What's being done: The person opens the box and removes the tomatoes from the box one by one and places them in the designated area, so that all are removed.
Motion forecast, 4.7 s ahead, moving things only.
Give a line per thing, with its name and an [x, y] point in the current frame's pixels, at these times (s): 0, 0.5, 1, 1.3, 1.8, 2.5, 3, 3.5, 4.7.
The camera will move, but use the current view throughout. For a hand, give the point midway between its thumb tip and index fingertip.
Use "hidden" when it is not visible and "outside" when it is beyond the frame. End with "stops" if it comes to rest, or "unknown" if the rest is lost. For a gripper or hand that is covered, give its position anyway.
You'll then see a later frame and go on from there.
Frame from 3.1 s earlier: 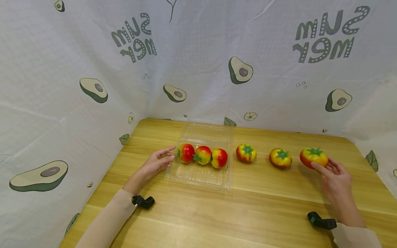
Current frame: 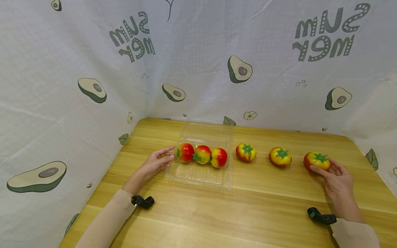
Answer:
right hand: [329, 163] [333, 162] [338, 159] [336, 154] [321, 148] [296, 149] [273, 147] [249, 146] [226, 153]

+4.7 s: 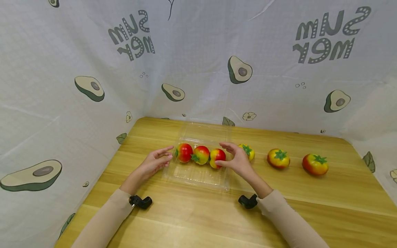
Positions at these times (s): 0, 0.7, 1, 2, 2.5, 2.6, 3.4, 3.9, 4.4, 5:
red and yellow tomato: [217, 158] [217, 158] [217, 158] [218, 159] [218, 158] [218, 157] [220, 152] [222, 151] [224, 151] [228, 151]
right hand: [225, 154] [223, 156] [222, 157] [223, 159] [223, 157] [223, 157] [226, 152] [229, 150] [232, 150] [237, 151]

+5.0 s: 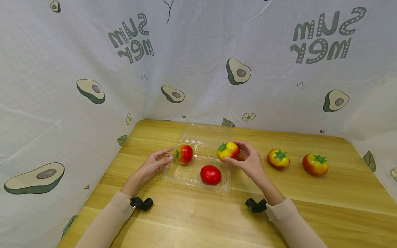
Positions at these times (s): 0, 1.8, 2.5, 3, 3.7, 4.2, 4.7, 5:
red and yellow tomato: [228, 152] [242, 163] [245, 170] [245, 175] [246, 177] stops
right hand: [237, 151] [253, 163] [256, 171] [257, 175] [256, 177] stops

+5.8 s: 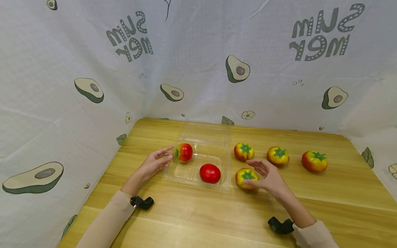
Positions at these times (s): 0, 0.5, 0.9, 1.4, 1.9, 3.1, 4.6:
right hand: [254, 172] [246, 165] [235, 165] [221, 166] [214, 166] stops

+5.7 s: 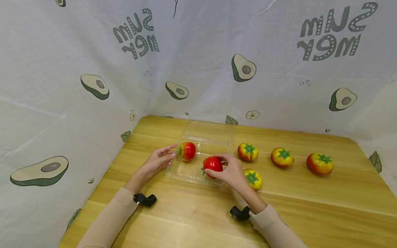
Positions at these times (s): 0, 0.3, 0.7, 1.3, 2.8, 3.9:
red and yellow tomato: [213, 166] [213, 166] [215, 166] [216, 165] [225, 163] [238, 159]
right hand: [217, 164] [219, 163] [220, 163] [222, 163] [235, 161] [250, 158]

